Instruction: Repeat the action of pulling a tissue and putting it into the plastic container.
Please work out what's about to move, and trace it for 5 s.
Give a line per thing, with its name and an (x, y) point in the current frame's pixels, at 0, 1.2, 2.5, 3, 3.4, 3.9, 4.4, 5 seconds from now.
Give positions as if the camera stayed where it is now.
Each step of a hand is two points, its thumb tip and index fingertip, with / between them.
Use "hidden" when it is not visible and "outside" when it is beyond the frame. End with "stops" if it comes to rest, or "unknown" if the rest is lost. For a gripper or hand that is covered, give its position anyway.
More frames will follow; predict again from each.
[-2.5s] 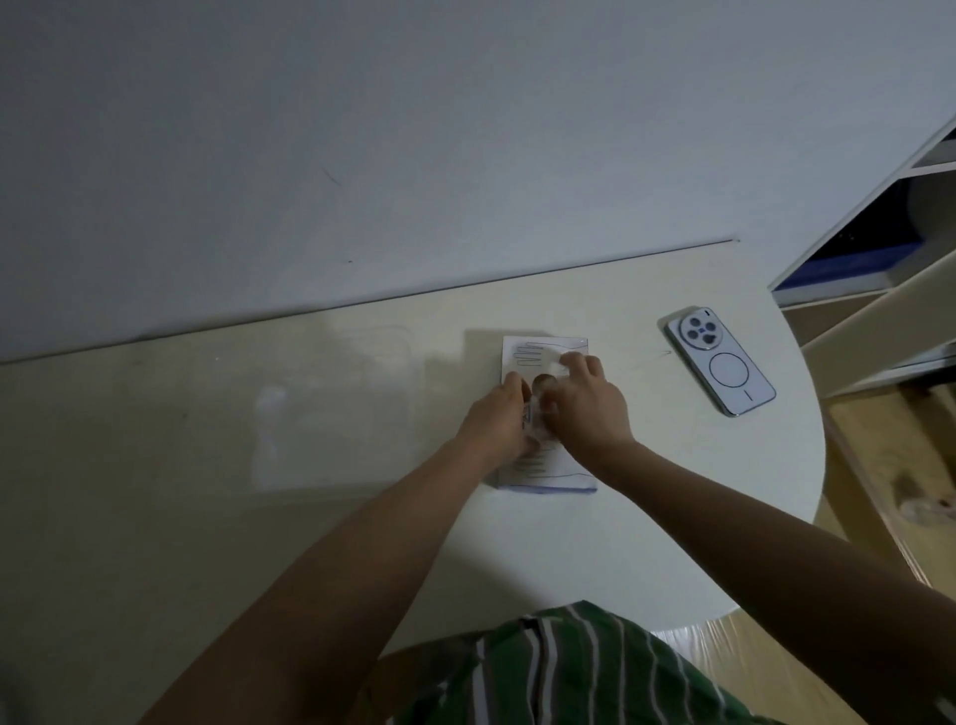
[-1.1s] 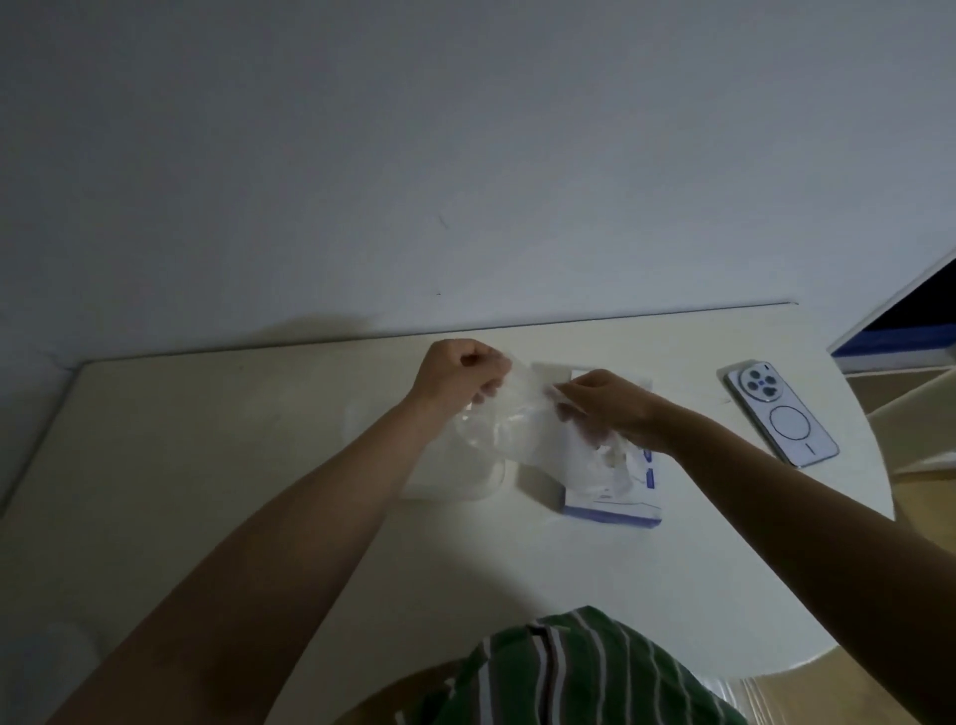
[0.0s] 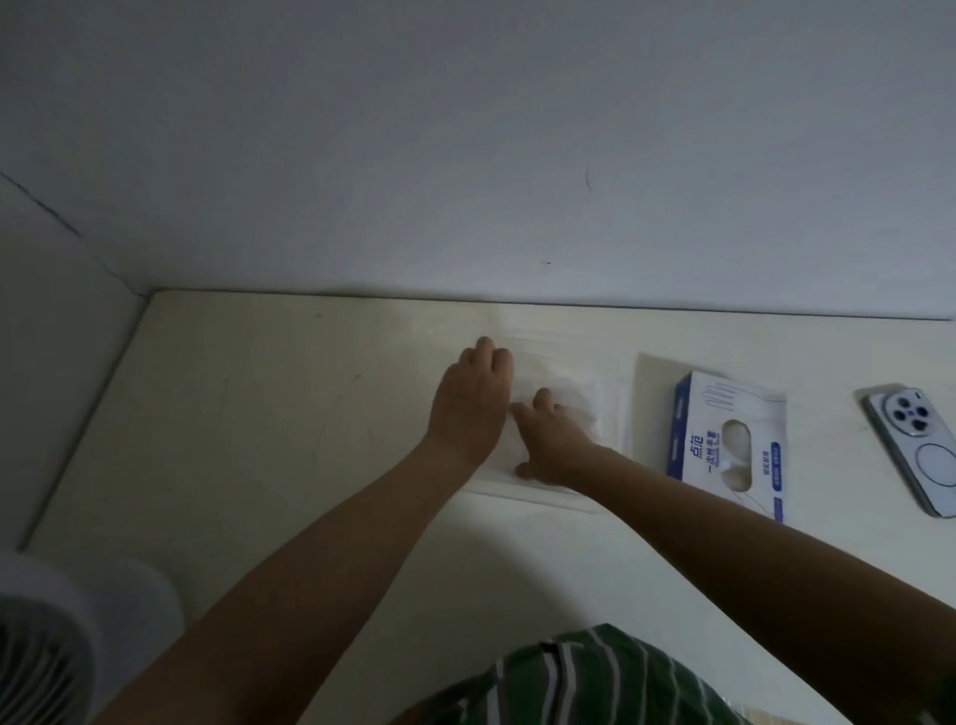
clear disposable plastic glove: (526, 411) (561, 450) (561, 450) (561, 450) (561, 450) hidden hidden hidden
clear disposable plastic glove: hidden hidden (802, 438) (822, 447) (685, 429) (544, 434) (515, 424) (507, 429)
left hand: (483, 384)/(497, 370) (509, 372)/(499, 375) (719, 478)/(693, 443) (750, 411)/(689, 322) (609, 343)/(606, 360) (461, 353)/(455, 363) (481, 383)/(501, 367) (480, 452)/(472, 377)
right hand: (515, 469)/(512, 405) (553, 390)/(556, 370) (830, 391)/(826, 427) (793, 404)/(802, 436) (711, 352)/(672, 415) (541, 360)/(525, 359) (510, 446)/(502, 392) (536, 481)/(521, 382)

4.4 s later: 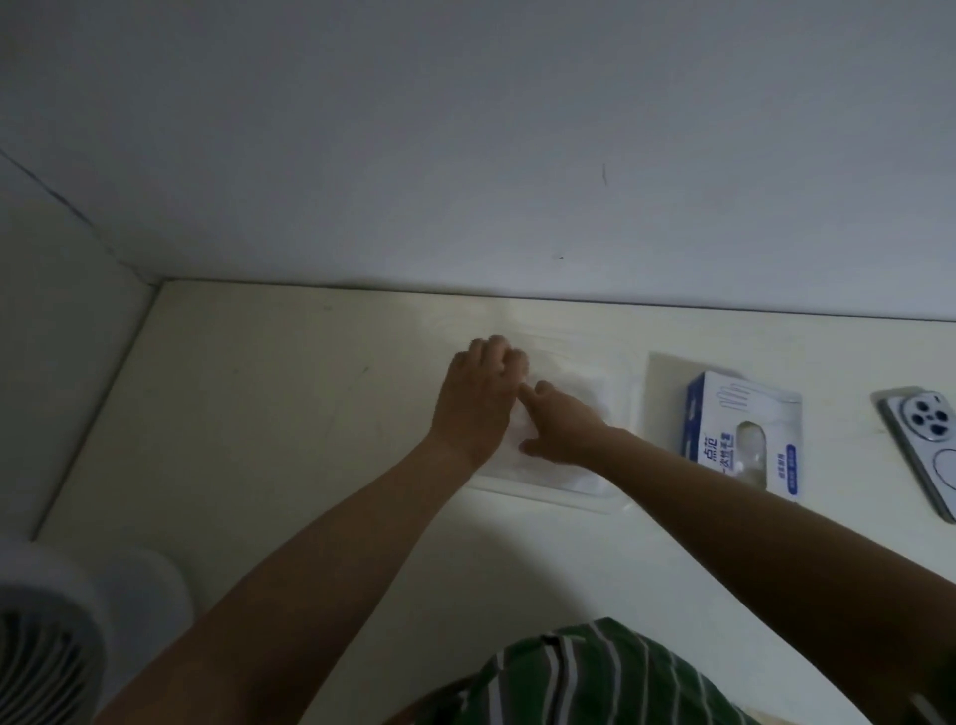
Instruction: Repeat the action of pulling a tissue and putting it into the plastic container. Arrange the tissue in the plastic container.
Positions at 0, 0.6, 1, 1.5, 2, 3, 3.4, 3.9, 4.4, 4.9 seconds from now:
clear disposable plastic glove: (526, 422) (516, 425) (517, 429) (559, 447) (559, 447) (559, 447) (559, 447) (559, 447) hidden hidden
clear disposable plastic glove: hidden hidden hidden hidden (739, 458) (792, 442) (748, 451) (675, 439) (553, 436) (536, 436)
left hand: (492, 380)/(512, 363) (488, 448)/(481, 372) (493, 452)/(475, 383) (710, 381)/(710, 364) (753, 481)/(731, 424) (748, 408)/(725, 342) (695, 406)/(698, 385) (602, 396)/(608, 387) (526, 379)/(528, 378) (473, 353)/(477, 364)
right hand: (519, 443)/(512, 388) (545, 478)/(531, 378) (534, 468)/(536, 385) (739, 386)/(724, 382) (740, 464)/(742, 438) (809, 403)/(805, 447) (752, 389)/(731, 418) (649, 348)/(645, 403) (554, 427)/(535, 404) (547, 403)/(547, 449)

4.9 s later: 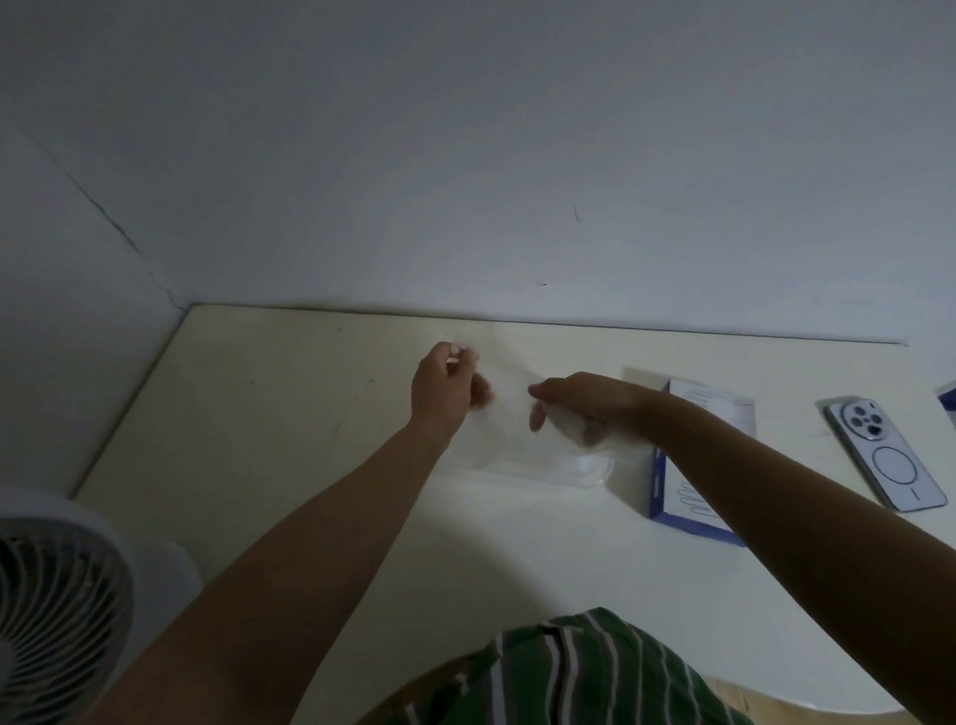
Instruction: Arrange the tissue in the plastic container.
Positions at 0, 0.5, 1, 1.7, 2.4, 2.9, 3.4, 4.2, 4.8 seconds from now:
clear disposable plastic glove: (523, 416) (524, 415) (518, 424) (506, 431) (503, 423) (503, 423) (503, 423) (503, 423) hidden
clear disposable plastic glove: hidden hidden hidden hidden hidden (704, 448) (755, 418) (700, 392) (595, 407)
left hand: (470, 350)/(473, 361) (463, 347)/(460, 354) (490, 395)/(505, 379) (475, 443)/(463, 376) (648, 366)/(647, 362) (712, 477)/(694, 415) (709, 481)/(690, 417) (654, 372)/(640, 342) (553, 360)/(550, 375)
right hand: (532, 389)/(533, 427) (514, 383)/(494, 380) (515, 449)/(510, 399) (532, 461)/(522, 390) (678, 383)/(668, 387) (702, 461)/(705, 443) (780, 380)/(772, 395) (681, 394)/(688, 419) (592, 414)/(597, 435)

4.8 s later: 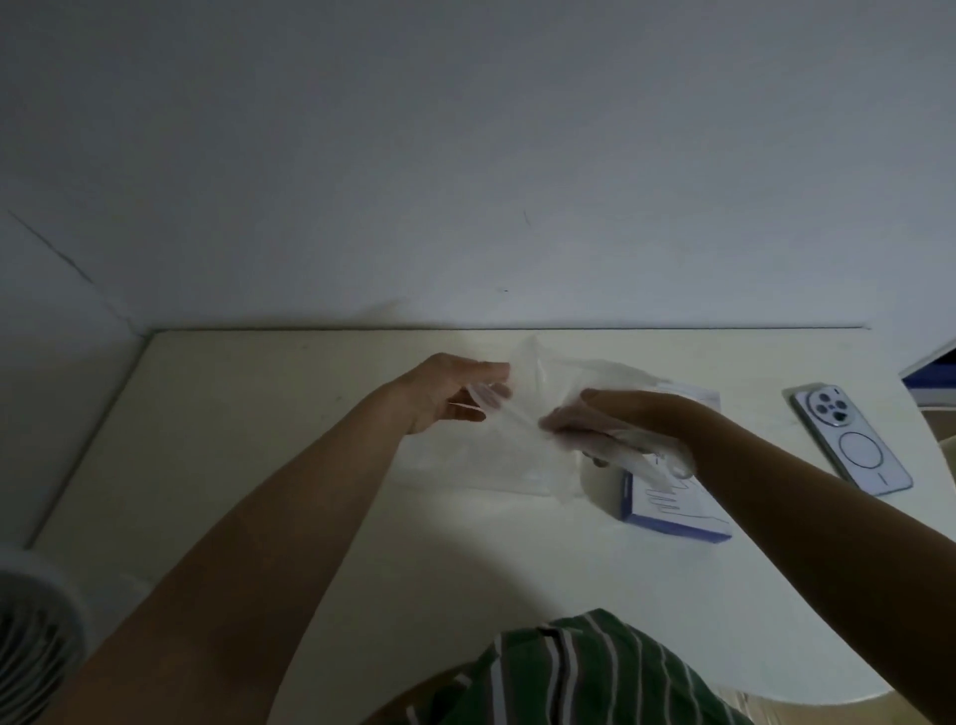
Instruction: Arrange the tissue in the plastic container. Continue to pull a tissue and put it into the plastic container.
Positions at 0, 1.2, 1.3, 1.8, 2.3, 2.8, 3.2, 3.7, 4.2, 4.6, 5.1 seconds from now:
clear disposable plastic glove: (550, 416) (460, 424) (463, 426) (469, 430) (492, 437) stops
clear disposable plastic glove: hidden hidden hidden hidden hidden (686, 445) (695, 444) (701, 435) (760, 418) (680, 388) (565, 370)
left hand: (508, 370)/(509, 385) (417, 416)/(423, 393) (429, 406)/(445, 387) (454, 468)/(430, 390) (451, 409)/(446, 393) (661, 421)/(661, 403) (676, 453)/(660, 432) (672, 478)/(659, 428) (651, 396)/(657, 399) (616, 328)/(634, 359) (559, 361)/(564, 410)
right hand: (549, 423)/(557, 443) (487, 447)/(467, 406) (484, 456)/(461, 404) (501, 483)/(489, 404) (490, 436)/(485, 411) (681, 415)/(713, 406) (700, 421)/(695, 425) (695, 410)/(698, 420) (752, 377)/(727, 392) (678, 369)/(663, 377) (593, 347)/(598, 317)

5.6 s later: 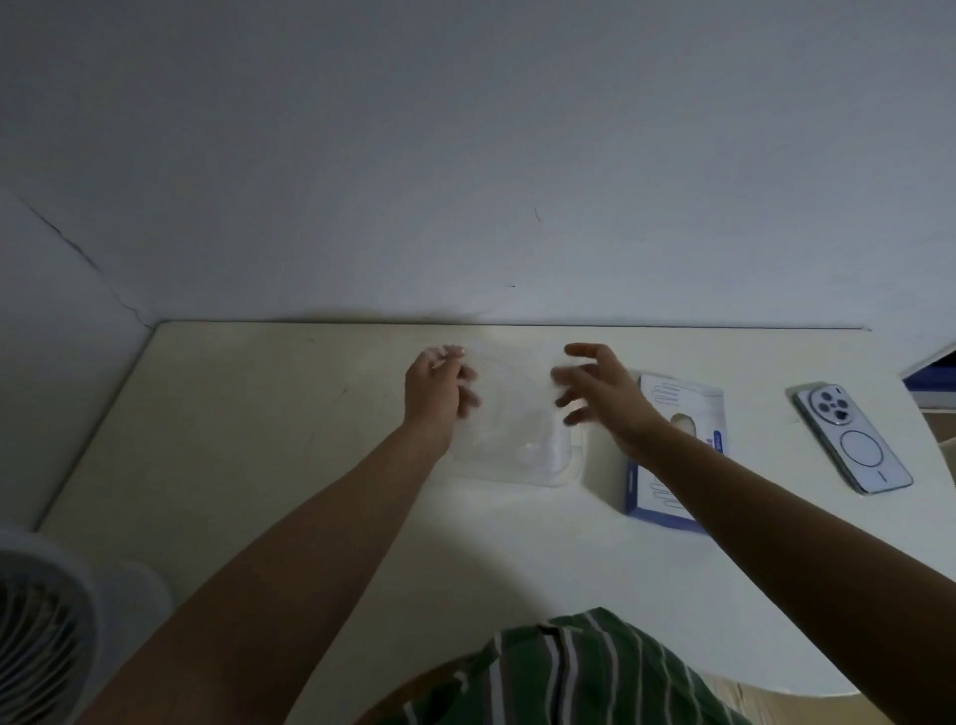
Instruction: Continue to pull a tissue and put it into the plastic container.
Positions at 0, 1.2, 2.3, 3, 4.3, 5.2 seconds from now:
clear disposable plastic glove: (511, 401) (481, 410) (483, 426) (487, 426) (487, 426) hidden
clear disposable plastic glove: hidden hidden hidden (684, 443) (695, 399) (508, 406)
left hand: (461, 354)/(462, 356) (430, 387)/(440, 371) (466, 428)/(451, 396) (684, 467)/(664, 422) (644, 355)/(656, 349) (453, 357)/(453, 379)
right hand: (556, 374)/(564, 352) (497, 448)/(482, 411) (490, 438)/(493, 405) (683, 451)/(679, 424) (679, 372)/(681, 406) (516, 319)/(497, 317)

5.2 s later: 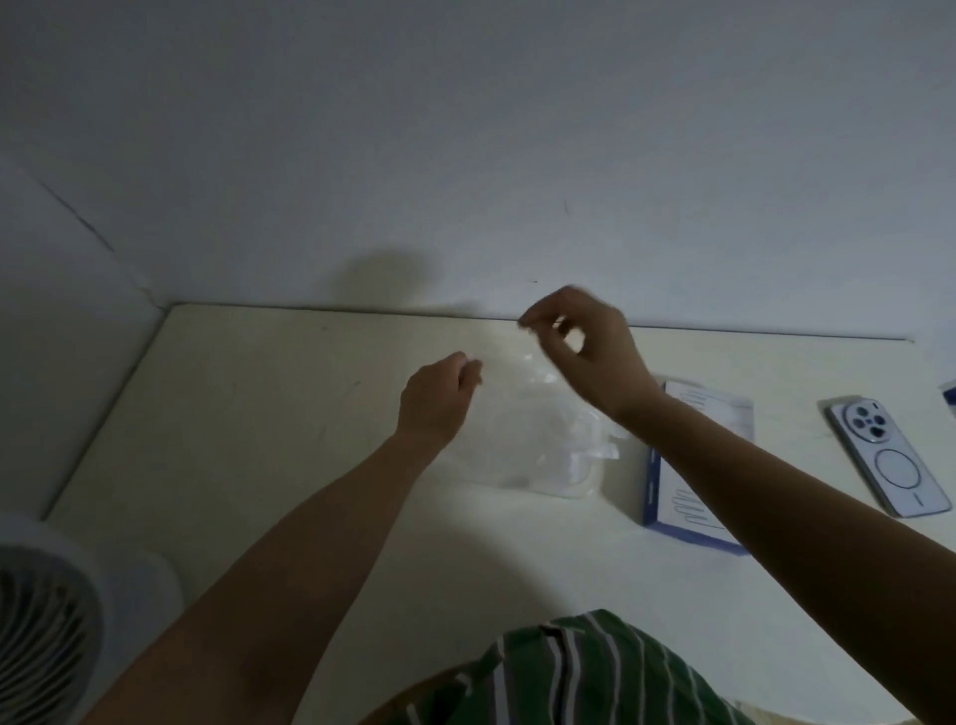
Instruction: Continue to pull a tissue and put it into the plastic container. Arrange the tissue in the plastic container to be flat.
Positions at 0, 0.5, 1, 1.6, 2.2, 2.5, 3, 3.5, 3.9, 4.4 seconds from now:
clear disposable plastic glove: (530, 416) (493, 421) (491, 432) (523, 431) (523, 431) (523, 431) (523, 431) (523, 431) hidden hidden
clear disposable plastic glove: hidden hidden hidden hidden (700, 452) (703, 460) (733, 415) (663, 419) (539, 421) (489, 417)
left hand: (471, 357)/(470, 379) (449, 379)/(464, 364) (473, 456)/(462, 383) (502, 368)/(500, 365) (704, 466)/(687, 413) (704, 476)/(682, 411) (719, 453)/(711, 433) (638, 366)/(633, 371) (485, 365)/(480, 371) (445, 394)/(445, 394)
right hand: (542, 322)/(522, 320) (501, 439)/(494, 394) (516, 481)/(510, 388) (530, 366)/(522, 365) (704, 464)/(704, 437) (704, 447)/(702, 452) (768, 384)/(778, 418) (673, 378)/(680, 418) (601, 336)/(592, 332) (508, 442)/(505, 441)

